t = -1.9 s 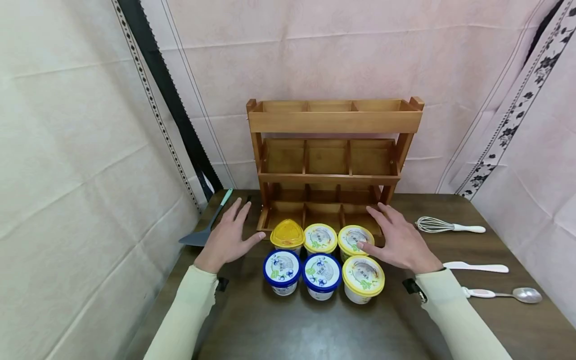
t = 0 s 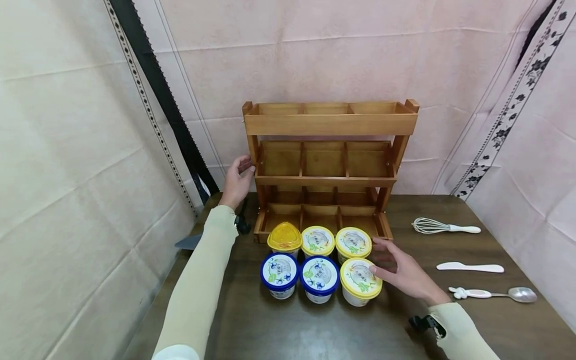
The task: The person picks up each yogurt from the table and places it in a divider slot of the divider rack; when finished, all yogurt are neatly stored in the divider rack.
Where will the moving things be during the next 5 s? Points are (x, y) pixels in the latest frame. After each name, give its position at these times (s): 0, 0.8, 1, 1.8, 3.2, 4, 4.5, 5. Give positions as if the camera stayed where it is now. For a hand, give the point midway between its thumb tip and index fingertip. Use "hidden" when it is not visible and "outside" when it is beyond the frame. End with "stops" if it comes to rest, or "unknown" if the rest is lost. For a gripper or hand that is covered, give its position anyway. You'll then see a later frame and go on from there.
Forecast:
yogurt cup with round yellow lid: (360, 282) (361, 282) (361, 282) (376, 272) (380, 214) (367, 216) stops
right hand: (369, 253) (365, 277) (364, 278) (380, 267) (385, 210) (372, 213) stops

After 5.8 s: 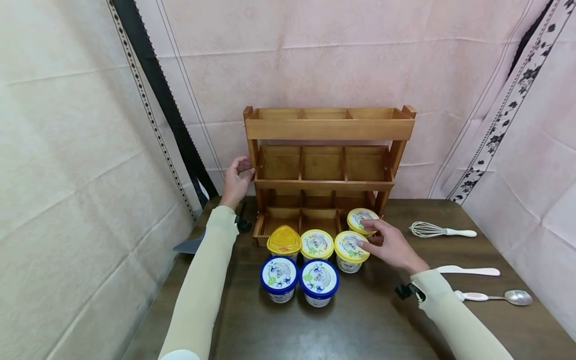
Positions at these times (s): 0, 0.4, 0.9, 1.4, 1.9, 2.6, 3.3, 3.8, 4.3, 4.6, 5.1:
yogurt cup with round yellow lid: (351, 251) (351, 251) (351, 252) (352, 251) (355, 238) (343, 215) (329, 212) (323, 215) stops
right hand: (357, 233) (354, 241) (353, 248) (354, 247) (357, 235) (345, 213) (331, 210) (325, 213) stops

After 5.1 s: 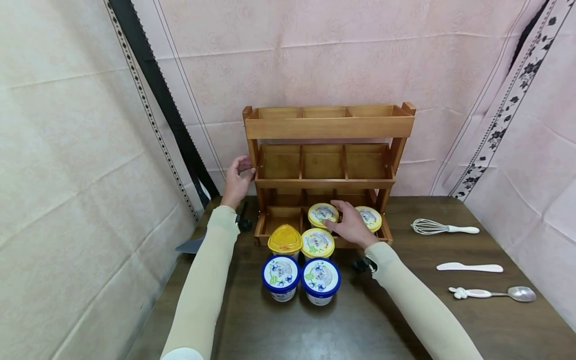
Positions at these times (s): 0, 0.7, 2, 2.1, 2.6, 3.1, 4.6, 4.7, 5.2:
yogurt cup with round blue lid: (320, 281) (320, 281) (320, 281) (320, 281) (320, 281) (326, 278) (316, 222) (313, 217) (302, 208)
right hand: (325, 212) (326, 223) (328, 270) (326, 272) (323, 277) (329, 272) (319, 215) (316, 212) (305, 205)

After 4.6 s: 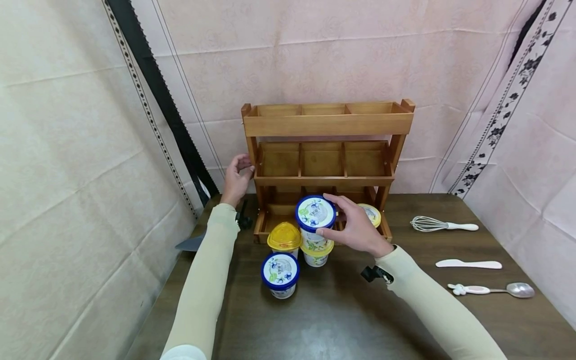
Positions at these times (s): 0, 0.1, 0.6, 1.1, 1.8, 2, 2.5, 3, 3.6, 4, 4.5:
yogurt cup with round blue lid: (315, 220) (312, 215) (301, 206) (291, 204) (283, 210) (283, 210) (285, 215) stops
right hand: (318, 213) (315, 210) (304, 203) (292, 203) (285, 206) (285, 206) (287, 207) (289, 205) (299, 210) (309, 219) (317, 231)

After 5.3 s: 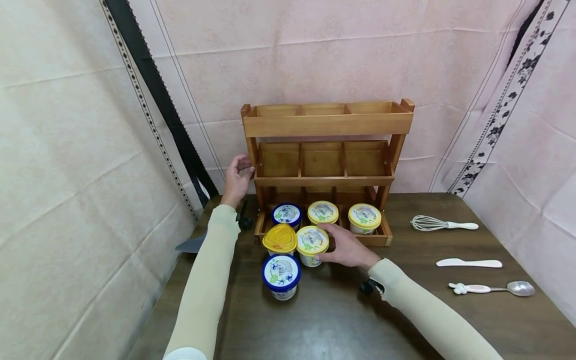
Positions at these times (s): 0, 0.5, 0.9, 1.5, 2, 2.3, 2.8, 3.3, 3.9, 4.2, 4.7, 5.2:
yogurt cup with round yellow lid: (311, 246) (312, 244) (316, 237) (327, 207) (345, 187) (358, 175) (376, 157) (373, 154) (371, 159) stops
right hand: (314, 241) (315, 239) (318, 233) (332, 203) (351, 183) (365, 172) (382, 154) (377, 152) (374, 160) (376, 161) (381, 165) (362, 180)

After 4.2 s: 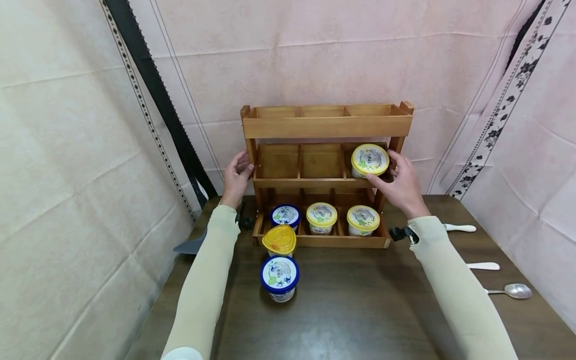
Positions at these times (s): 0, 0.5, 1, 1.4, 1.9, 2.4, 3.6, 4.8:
yogurt cup with triangular amber lid: (279, 242) (279, 242) (279, 242) (279, 242) (279, 242) (279, 242) (280, 240) (304, 193)
right hand: (375, 163) (380, 167) (361, 181) (332, 198) (303, 218) (285, 230) (280, 234) (307, 189)

